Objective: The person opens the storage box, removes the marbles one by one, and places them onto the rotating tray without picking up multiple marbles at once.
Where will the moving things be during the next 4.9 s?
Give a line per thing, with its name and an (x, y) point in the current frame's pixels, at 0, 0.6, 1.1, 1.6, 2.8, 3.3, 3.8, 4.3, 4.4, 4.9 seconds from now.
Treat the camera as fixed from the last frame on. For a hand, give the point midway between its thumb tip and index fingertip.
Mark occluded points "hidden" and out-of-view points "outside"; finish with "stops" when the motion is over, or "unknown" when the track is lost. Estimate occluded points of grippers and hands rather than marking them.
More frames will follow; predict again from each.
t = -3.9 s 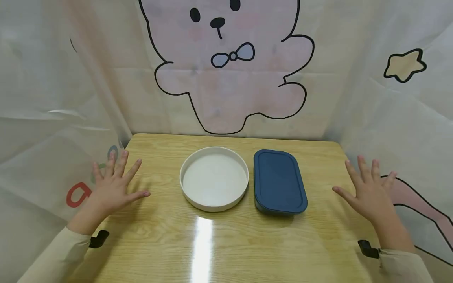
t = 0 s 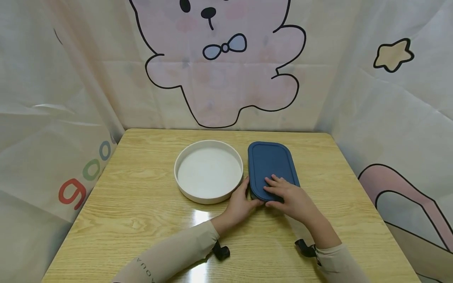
blue storage box lid: (273, 171) (273, 171) (273, 171) (274, 171) (279, 156) (282, 149) (297, 148) (311, 150) (315, 150) (324, 157)
right hand: (269, 198) (270, 198) (270, 197) (272, 197) (287, 179) (297, 169) (318, 159) (341, 155) (346, 156) (360, 162)

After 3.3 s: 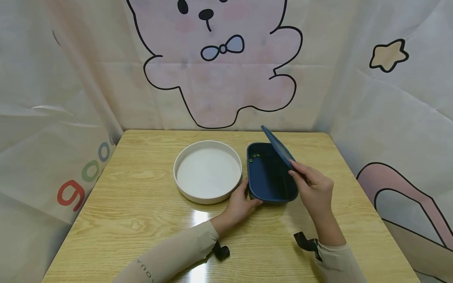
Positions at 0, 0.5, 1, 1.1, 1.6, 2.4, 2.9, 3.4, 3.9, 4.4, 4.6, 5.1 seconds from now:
blue storage box lid: (280, 149) (295, 147) (310, 149) (314, 149) (323, 155) (322, 165) (316, 168) (313, 169) (310, 170) stops
right hand: (294, 168) (316, 158) (338, 154) (343, 155) (357, 161) (355, 177) (347, 186) (344, 191) (341, 189) (332, 176) (326, 173) (316, 165)

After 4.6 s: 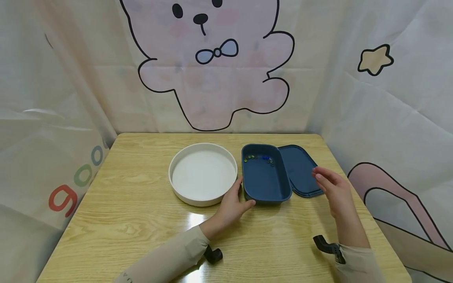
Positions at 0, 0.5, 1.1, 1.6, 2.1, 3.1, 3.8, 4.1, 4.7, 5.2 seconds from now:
left hand: (252, 188) (254, 185) (245, 175) (214, 163) (189, 159) (173, 169) (179, 177) stops
right hand: (319, 172) (309, 164) (296, 153) (279, 146) (268, 137) (256, 145) (250, 153) (249, 156) (248, 161) (248, 160)

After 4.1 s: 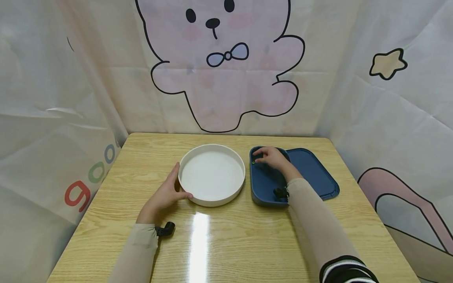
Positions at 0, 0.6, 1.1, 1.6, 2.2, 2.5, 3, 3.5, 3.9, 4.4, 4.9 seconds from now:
yellow marble: (253, 163) (253, 163) (253, 162) (258, 152) (249, 150) (237, 153) (222, 159) (209, 159) (207, 161) (205, 170) (205, 170)
right hand: (257, 158) (256, 163) (256, 162) (261, 153) (251, 151) (240, 153) (224, 160) (211, 159) (209, 162) (211, 159) (229, 152)

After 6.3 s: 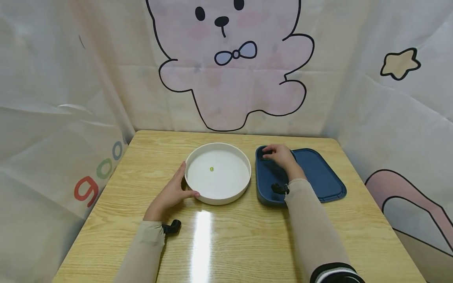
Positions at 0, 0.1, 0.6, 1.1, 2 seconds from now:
red marble: hidden hidden hidden (261, 157) (258, 147)

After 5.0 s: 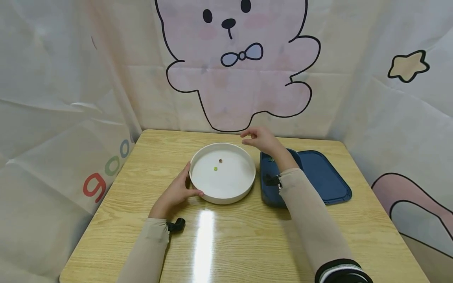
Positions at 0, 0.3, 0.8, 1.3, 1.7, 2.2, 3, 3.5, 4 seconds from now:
green marble: (273, 160) (273, 160) (273, 160) (273, 160) (273, 160) (270, 162) (265, 144) (248, 140) (228, 138)
right hand: (244, 139) (256, 139) (268, 146) (274, 157) (273, 160) (272, 162) (267, 144) (251, 140) (230, 139)

